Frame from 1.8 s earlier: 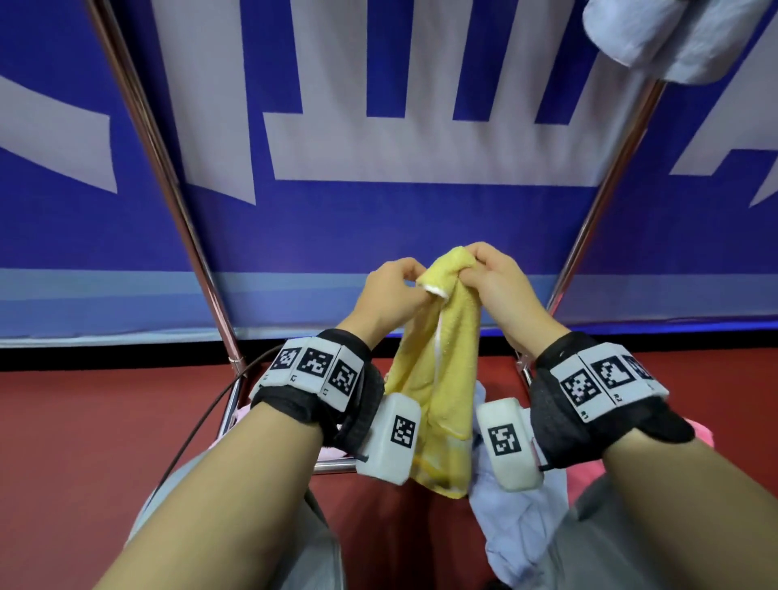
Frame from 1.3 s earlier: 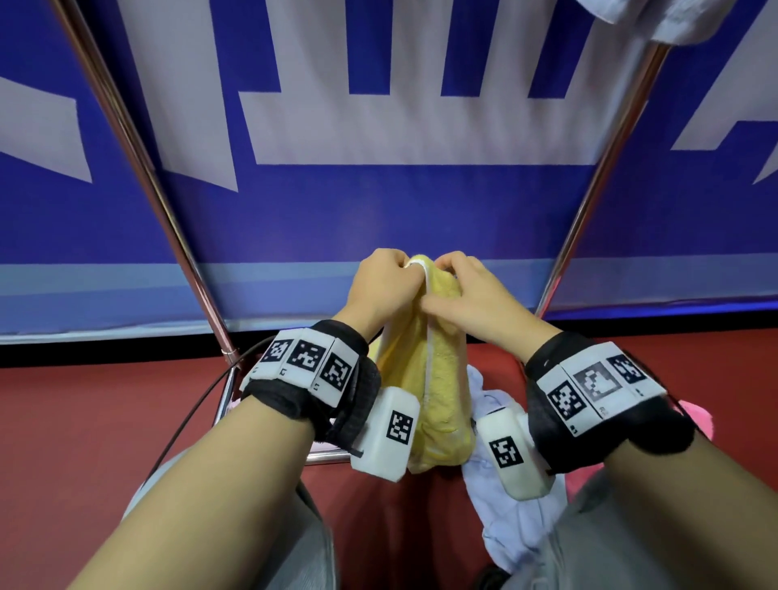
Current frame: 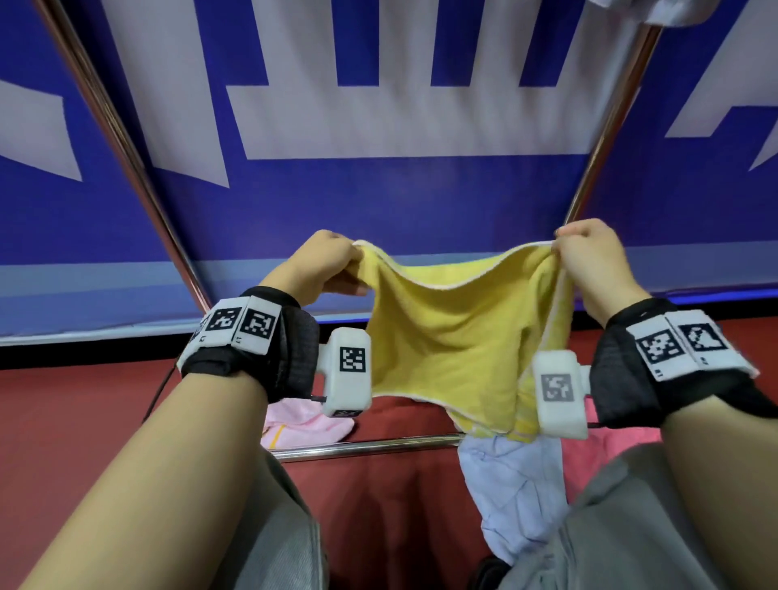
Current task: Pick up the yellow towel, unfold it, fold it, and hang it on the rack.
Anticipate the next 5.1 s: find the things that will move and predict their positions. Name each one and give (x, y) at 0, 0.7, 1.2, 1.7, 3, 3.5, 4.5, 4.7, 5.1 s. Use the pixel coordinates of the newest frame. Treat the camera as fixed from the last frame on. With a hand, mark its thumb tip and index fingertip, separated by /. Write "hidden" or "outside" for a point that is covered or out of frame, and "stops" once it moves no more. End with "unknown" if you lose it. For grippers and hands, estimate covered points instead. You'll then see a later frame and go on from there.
yellow towel: (468, 341) (435, 338) (436, 331) (422, 312) (476, 289) (515, 157) (461, 238) (461, 234) (467, 296)
left hand: (354, 255)/(364, 261) (404, 209)/(417, 181) (341, 215)/(345, 177) (303, 215)/(293, 196) (287, 161)/(294, 158) outside unknown
right hand: (554, 244)/(546, 235) (433, 322)/(442, 324) (458, 327)/(458, 325) (511, 280)/(501, 279) (691, 147)/(696, 113) outside outside outside outside

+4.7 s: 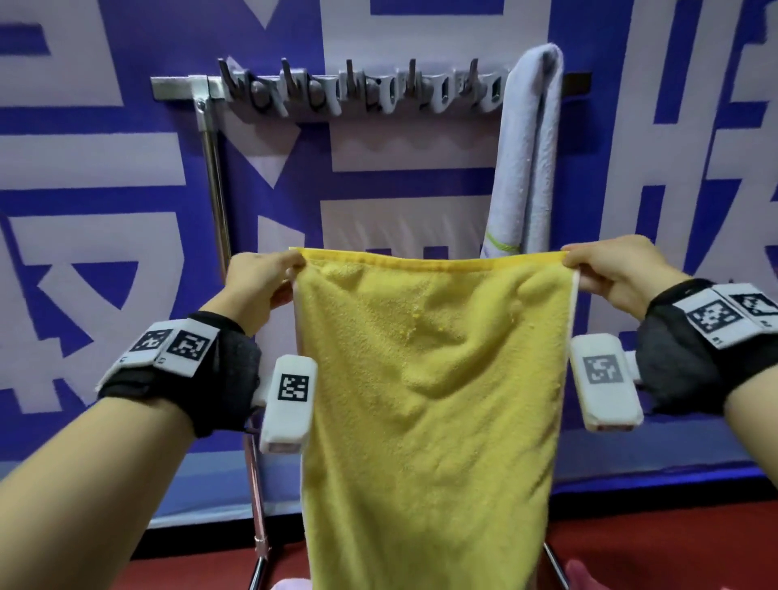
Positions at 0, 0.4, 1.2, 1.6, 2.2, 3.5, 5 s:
yellow towel: (432, 432) (442, 466) (450, 483) (452, 489) (457, 488) (441, 349) (445, 401)
left hand: (305, 257)/(302, 263) (399, 309)/(402, 316) (444, 317)/(450, 333) (459, 339)/(478, 346) (445, 326)/(464, 337) (386, 169)/(405, 155) (401, 248)/(405, 238)
right hand: (562, 261)/(556, 249) (483, 311)/(479, 299) (449, 304)/(447, 305) (451, 316)/(449, 314) (450, 320)/(455, 323) (543, 183)/(537, 171) (520, 234)/(509, 222)

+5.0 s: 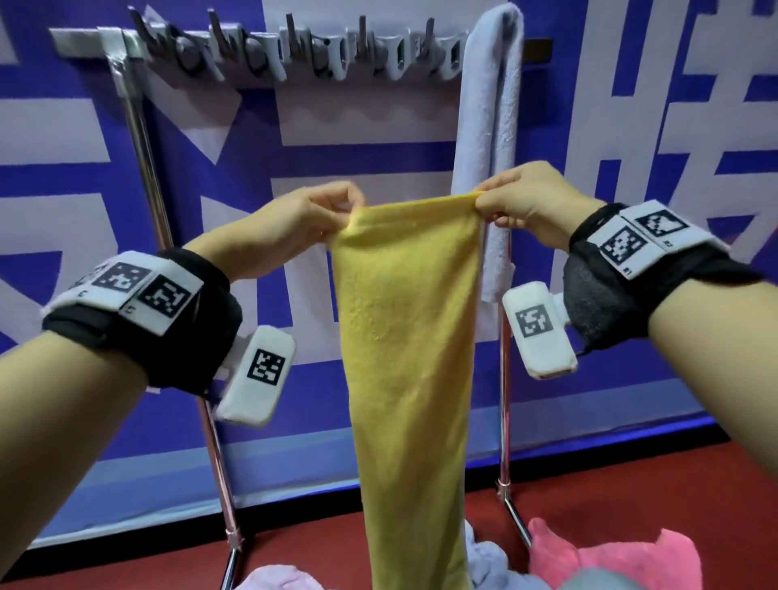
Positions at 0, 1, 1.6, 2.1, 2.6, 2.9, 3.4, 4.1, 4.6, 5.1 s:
yellow towel: (408, 389) (390, 387) (394, 414) (391, 422) (406, 422) (395, 420) (405, 433) (407, 446) (414, 440) (417, 436)
left hand: (354, 231)/(359, 220) (322, 216)/(329, 216) (318, 223)/(325, 236) (320, 249)/(339, 246) (333, 285)/(332, 292) (334, 292)/(335, 296) (385, 295)/(383, 299) (385, 273)/(399, 298) (391, 284)/(394, 268) (371, 246)/(376, 254)
right hand: (481, 211)/(470, 199) (467, 227)/(457, 210) (456, 226)/(457, 210) (452, 249)/(454, 243) (458, 287)/(456, 277) (448, 291)/(445, 280) (390, 302)/(389, 291) (395, 292)/(394, 303) (409, 286)/(412, 283) (433, 255)/(423, 243)

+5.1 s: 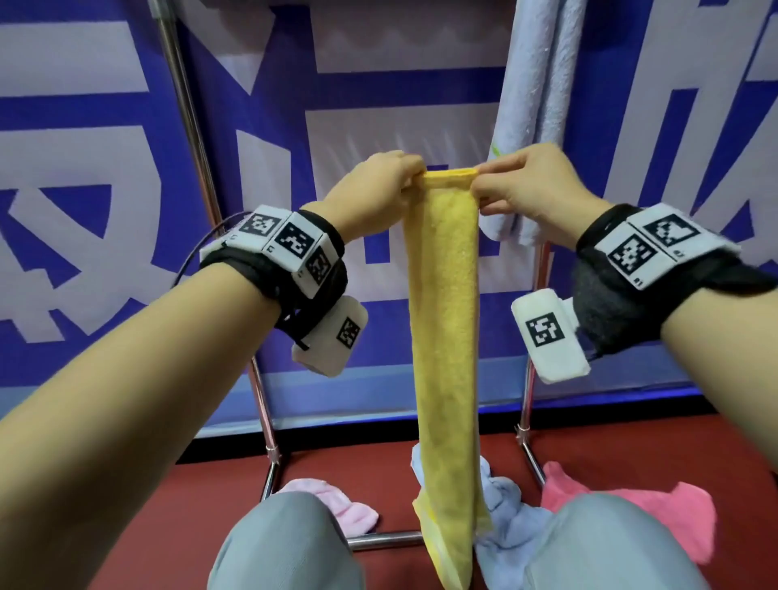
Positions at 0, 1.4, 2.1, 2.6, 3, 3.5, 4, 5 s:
yellow towel: (446, 371) (414, 341) (408, 365) (418, 345) (423, 355) (408, 395) (405, 358) (409, 356)
left hand: (409, 180)/(414, 189) (373, 142)/(391, 160) (375, 152)/(391, 158) (393, 141)/(406, 125) (414, 169)/(409, 170) (408, 191)/(422, 185) (390, 160)/(413, 154) (373, 155)/(390, 150)
right hand: (474, 190)/(464, 178) (446, 152)/(450, 153) (431, 162)/(433, 161) (449, 159)/(440, 153) (430, 180)/(426, 172) (431, 277)/(427, 278) (409, 341)/(407, 333) (430, 353)/(414, 358)

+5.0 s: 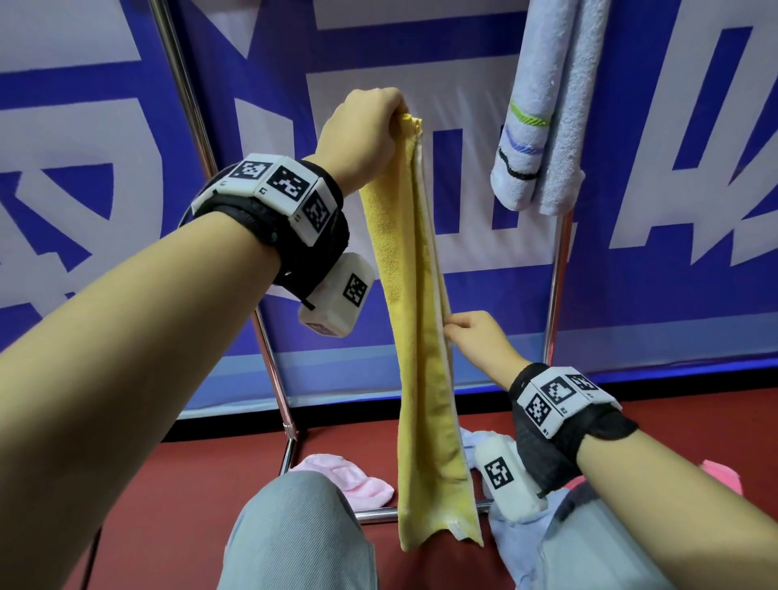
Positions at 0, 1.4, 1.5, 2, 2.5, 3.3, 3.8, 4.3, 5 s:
yellow towel: (421, 335) (407, 325) (406, 319) (426, 304) (411, 312) (408, 313) (402, 302) (405, 293) (419, 302)
left hand: (378, 117)/(398, 110) (402, 85)/(412, 78) (403, 85)/(415, 80) (402, 70)/(415, 61) (360, 102)/(370, 95) (364, 116)/(378, 102) (379, 103)/(397, 86) (367, 108)/(388, 101) (259, 255)/(263, 259)
right hand: (444, 330)/(427, 337) (413, 332)/(412, 329) (401, 338)/(404, 331) (404, 338)/(427, 341) (440, 356)/(444, 372) (440, 374)/(443, 363) (418, 377)/(431, 345) (431, 370)/(422, 363) (428, 268)/(419, 287)

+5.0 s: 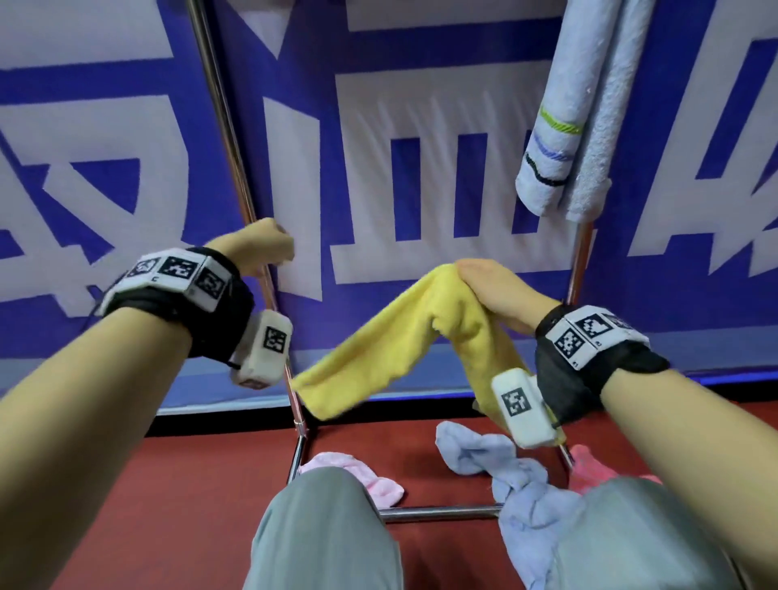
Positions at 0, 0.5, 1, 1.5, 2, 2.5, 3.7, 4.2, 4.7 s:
yellow towel: (444, 304) (469, 337) (506, 236) (549, 88) (544, 25) (525, 56) (529, 27) (522, 42) (517, 53)
left hand: (286, 253)/(289, 257) (446, 242)/(451, 241) (495, 55)/(515, 90) outside outside outside (489, 6)/(573, 30) unknown
right hand: (454, 271)/(444, 289) (467, 198)/(443, 209) (530, 75)/(515, 64) outside outside outside (549, 98)/(518, 107) unknown

